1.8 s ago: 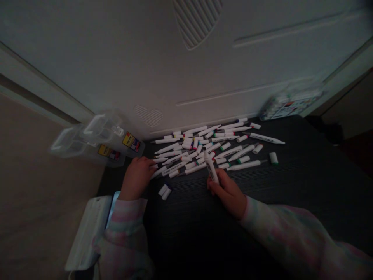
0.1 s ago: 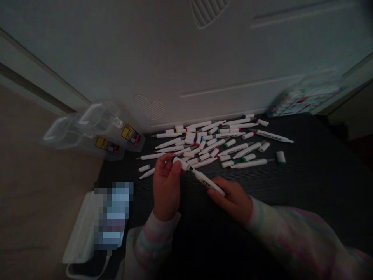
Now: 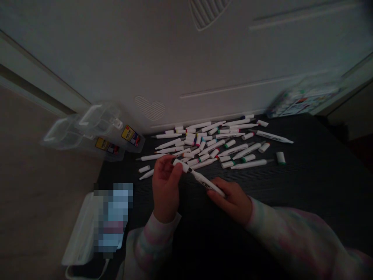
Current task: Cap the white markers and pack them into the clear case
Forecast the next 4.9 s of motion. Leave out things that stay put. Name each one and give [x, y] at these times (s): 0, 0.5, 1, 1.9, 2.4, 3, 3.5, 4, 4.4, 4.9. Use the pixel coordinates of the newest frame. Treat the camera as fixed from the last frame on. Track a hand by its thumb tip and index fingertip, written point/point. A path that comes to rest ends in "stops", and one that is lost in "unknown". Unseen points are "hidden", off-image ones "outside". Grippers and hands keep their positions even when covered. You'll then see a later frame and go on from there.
white marker with black ends: [207, 183] [206, 181] [207, 183] hidden hidden [224, 186] [224, 181] [225, 178] [218, 176] [210, 182]
left hand: [180, 164]/[174, 157] [185, 170]/[188, 162] unknown
right hand: [207, 193]/[208, 196] [208, 191]/[205, 191] [209, 192]/[209, 195] [197, 194]/[189, 200] unknown

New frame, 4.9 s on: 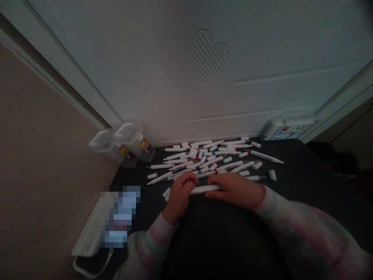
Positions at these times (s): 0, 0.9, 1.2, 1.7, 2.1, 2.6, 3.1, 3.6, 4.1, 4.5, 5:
white marker with black ends: [207, 188] [209, 193] [208, 194] [209, 194] [208, 193] [208, 193] [207, 193] [207, 193] [203, 191] [208, 181] [209, 177]
white marker cap: [166, 193] [166, 193] [166, 193] [166, 193] [166, 193] [166, 193] [166, 193] [166, 193] [167, 192] [169, 192] [169, 180]
white marker cap: [169, 197] [169, 197] [169, 197] [169, 197] [169, 197] [169, 197] [169, 197] [169, 197] [170, 196] [171, 195] [171, 184]
left hand: [193, 184]/[196, 184] [198, 186]/[199, 192] [199, 187]/[200, 193] [199, 187]/[201, 193] [199, 187]/[201, 194] [198, 186]/[200, 193] [198, 186]/[200, 194] [198, 186]/[201, 191] [183, 181]/[184, 180] [171, 197]/[172, 188] [170, 189]/[173, 186]
right hand: [207, 194]/[210, 190] [212, 196]/[218, 197] [212, 197]/[218, 197] [213, 196]/[219, 198] [212, 195]/[218, 197] [212, 196]/[217, 197] [211, 195]/[216, 197] [209, 195]/[213, 196] [207, 194]/[211, 196] [212, 184]/[215, 187] [213, 180]/[216, 184]

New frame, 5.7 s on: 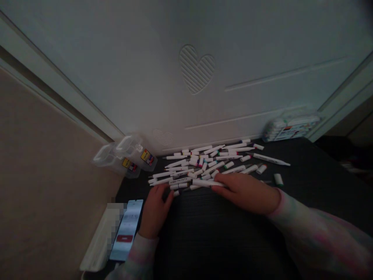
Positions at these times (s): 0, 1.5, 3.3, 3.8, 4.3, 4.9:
white marker with black ends: [210, 184] [225, 161] [243, 147] [240, 142] [229, 153] [264, 138]
clear plastic marker case: [137, 153] [183, 177] [225, 197] [226, 202] [228, 203] [226, 198]
left hand: [171, 191]/[170, 186] [169, 176]/[166, 155] unknown
right hand: [214, 187]/[218, 190] [217, 177]/[215, 171] [245, 150]/[238, 167] [231, 148]/[229, 158] [225, 158]/[229, 170] [261, 138]/[253, 131]

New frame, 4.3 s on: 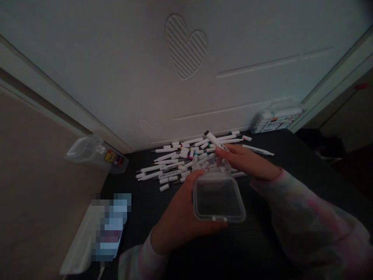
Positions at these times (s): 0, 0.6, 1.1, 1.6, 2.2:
white marker with black ends: [219, 145] [255, 128] [230, 135] [213, 150] [209, 162]
clear plastic marker case: [217, 194] [215, 189] [208, 184] stops
left hand: [228, 232]/[206, 173] [227, 223]/[205, 172] [216, 213]/[194, 165] stops
right hand: [215, 150]/[218, 161] [251, 128]/[244, 121] [231, 130]/[238, 95] [212, 143]/[213, 110] [207, 154]/[201, 137]

